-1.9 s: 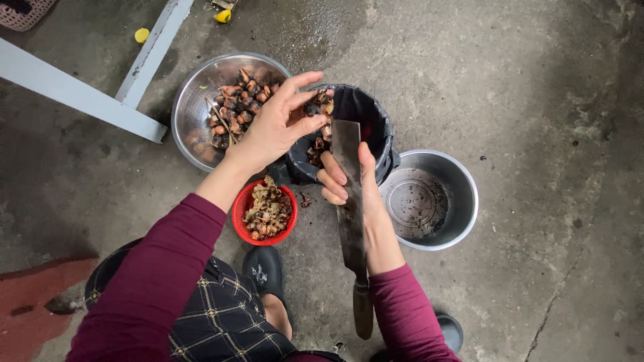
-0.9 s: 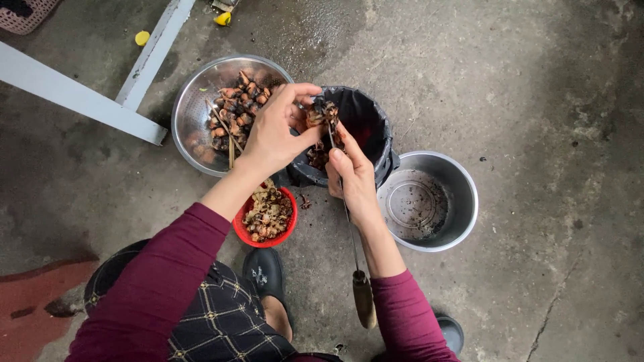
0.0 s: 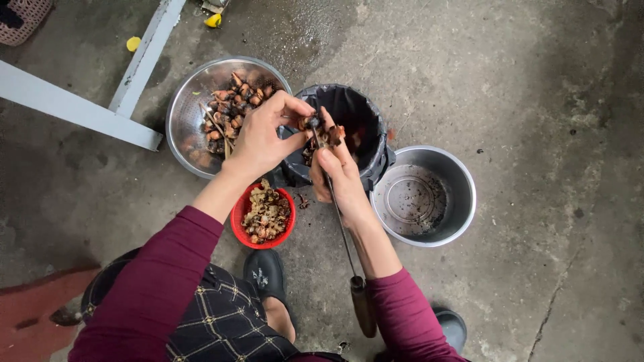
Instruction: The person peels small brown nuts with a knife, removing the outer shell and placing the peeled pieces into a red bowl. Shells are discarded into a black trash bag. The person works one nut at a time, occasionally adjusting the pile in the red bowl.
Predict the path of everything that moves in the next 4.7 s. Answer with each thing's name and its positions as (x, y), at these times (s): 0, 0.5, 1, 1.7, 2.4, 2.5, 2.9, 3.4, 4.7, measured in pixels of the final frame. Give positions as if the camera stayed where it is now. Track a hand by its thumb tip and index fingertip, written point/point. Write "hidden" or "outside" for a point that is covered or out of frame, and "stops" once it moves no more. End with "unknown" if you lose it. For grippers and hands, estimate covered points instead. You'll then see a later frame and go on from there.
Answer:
cleaver with wooden handle: (341, 223) (350, 232) (361, 230) (348, 224) (347, 227) stops
left hand: (310, 132)/(308, 112) (308, 133)/(306, 117) (302, 130)/(306, 112) (297, 121)/(301, 103) (311, 133)/(306, 108) (311, 132)/(307, 108) (306, 133)/(305, 109) (312, 128)/(305, 103) (310, 136)/(308, 113)
right hand: (322, 146)/(323, 110) (356, 125)/(335, 166) (361, 119)/(347, 160) (324, 149)/(320, 113) (317, 152)/(318, 117) (316, 151)/(318, 117) (323, 150)/(318, 121) (340, 138)/(315, 117) (344, 140)/(319, 165)

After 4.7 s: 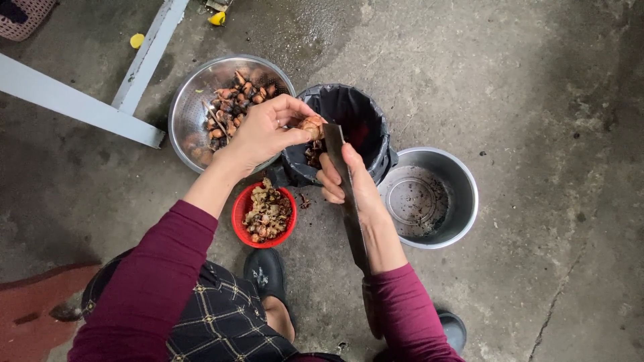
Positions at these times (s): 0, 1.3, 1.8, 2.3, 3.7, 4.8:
charred brown bulb: (312, 127) (305, 129) (315, 137) (310, 128) (295, 127) (305, 129)
left hand: (314, 137)/(313, 114) (311, 141)/(309, 114) (321, 151)/(314, 126) (313, 139)/(307, 117) (302, 144)/(304, 128) (305, 116)/(294, 120)
right hand: (348, 141)/(322, 165) (332, 144)/(321, 114) (342, 139)/(338, 117) (322, 156)/(328, 113) (315, 159)/(323, 123) (329, 154)/(324, 118)

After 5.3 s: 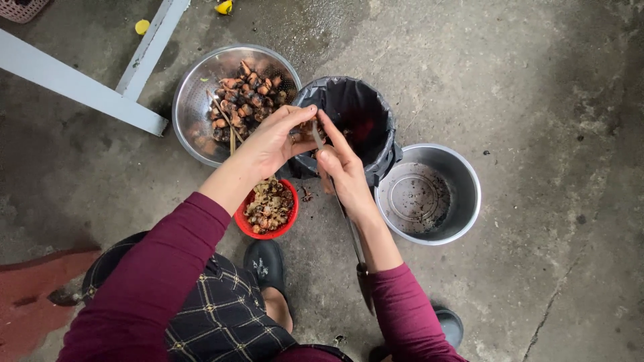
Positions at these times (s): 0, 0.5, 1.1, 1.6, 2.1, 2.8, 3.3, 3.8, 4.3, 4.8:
cleaver with wooden handle: (348, 219) (347, 222) (348, 225) (356, 224) (353, 226) (346, 218) (351, 221) (369, 236) (352, 218) (343, 208)
charred brown bulb: (307, 130) (310, 125) (314, 120) (317, 121) (318, 124) (320, 105) (323, 115) (248, 207) (253, 214) hidden
left hand: (317, 107)/(304, 115) (313, 103)/(301, 115) (319, 109)/(304, 107) (323, 136)/(318, 111) (322, 137)/(331, 102) (323, 119)/(313, 93) (328, 131)/(321, 104) (257, 220)/(258, 204) (262, 221)/(259, 206) (267, 204)/(253, 192)
right hand: (321, 151)/(323, 114) (325, 145)/(327, 109) (368, 126)/(341, 160) (361, 133)/(343, 168) (368, 138)/(342, 172) (330, 146)/(338, 108) (351, 132)/(337, 111) (376, 137)/(357, 172) (362, 134)/(324, 142) (365, 134)/(326, 137)

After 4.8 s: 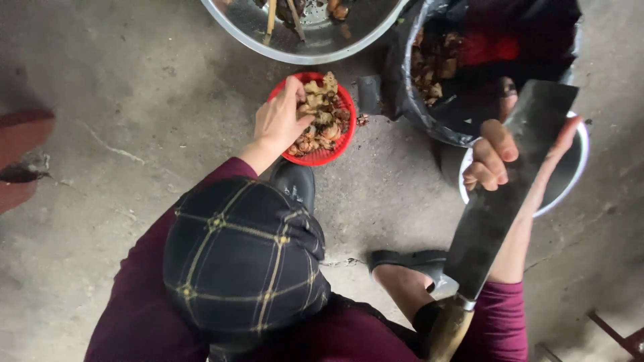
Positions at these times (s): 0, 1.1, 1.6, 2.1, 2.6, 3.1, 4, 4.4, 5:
cleaver with wooden handle: (488, 221) hidden hidden (545, 214) (532, 217) (512, 203) (518, 201) (516, 198) (512, 207)
knobbly pale ginger piece: (318, 95) (314, 89) (281, 108) (277, 102) hidden hidden hidden hidden hidden
left hand: (313, 116)/(300, 95) (309, 108)/(299, 78) (288, 112)/(286, 90) (289, 110)/(284, 87) (295, 108)/(306, 83) (316, 101)/(317, 85) (342, 112)/(343, 105) (333, 137)/(325, 123) (313, 145)/(304, 121)

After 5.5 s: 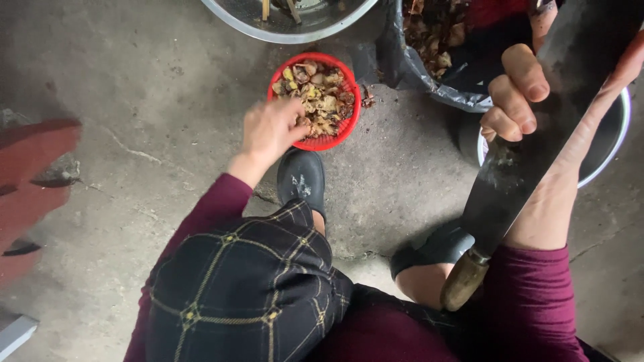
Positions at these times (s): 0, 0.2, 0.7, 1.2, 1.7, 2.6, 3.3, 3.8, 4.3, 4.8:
cleaver with wooden handle: (523, 156) (517, 155) (520, 147) (513, 145) (514, 151) (518, 160) (498, 170) (506, 168) (517, 173) (521, 170)
knobbly pale ginger piece: (295, 104) (301, 101) (301, 98) (298, 116) (295, 95) (285, 83) (276, 75) (286, 84) (282, 98) (282, 98)
pair of pale bamboo sticks: (266, 9) (266, 9) (266, 9) (266, 9) (266, 9) (266, 9) (266, 9) (266, 9) outside outside
left hand: (310, 127)/(303, 112) (312, 140)/(304, 118) (310, 141)/(304, 125) (311, 99)/(302, 75) (295, 122)/(299, 119) (288, 119)/(285, 95) (294, 110)/(281, 86) (300, 93)/(278, 76) outside outside
right hand: outside/(546, 8) (641, 46)/(535, 16) outside outside/(539, 15) (636, 44)/(530, 20) (629, 50)/(527, 32) (619, 44)/(517, 36) (619, 39)/(519, 29) (616, 17)/(531, 85) (616, 26)/(538, 84)

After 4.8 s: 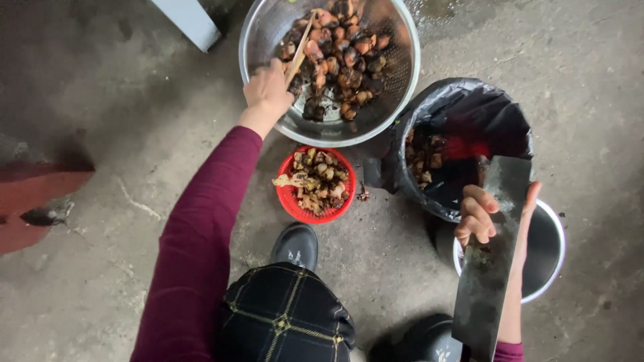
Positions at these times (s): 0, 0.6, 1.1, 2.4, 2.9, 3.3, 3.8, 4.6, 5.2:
cleaver with wooden handle: (488, 274) (481, 278) (480, 277) (475, 275) (474, 270) (479, 271) (478, 274) (464, 269) (480, 271)
knobbly pale ginger piece: (294, 181) (294, 181) (294, 181) hidden (304, 200) (297, 199) stops
pair of pale bamboo sticks: (296, 62) (271, 81) (260, 88) (277, 78) stops
charred brown bulb: (314, 110) (314, 110) (314, 110) (314, 110) (314, 110) (314, 110) (317, 109) (410, 88) (485, 112)
left hand: (286, 96)/(281, 76) (295, 96)/(309, 88) (303, 87)/(307, 78) (333, 205)/(334, 170) (312, 207)/(306, 192) (302, 140)/(301, 140) (308, 112)/(320, 100) (419, 115)/(432, 69) (500, 136)/(491, 92)
right hand: (541, 184)/(496, 211) (532, 189)/(476, 173) (532, 189)/(475, 176) (526, 188)/(470, 175) (527, 185)/(470, 175) (531, 184)/(478, 175) (522, 196)/(486, 200) (512, 162)/(452, 162) (526, 166)/(526, 108)

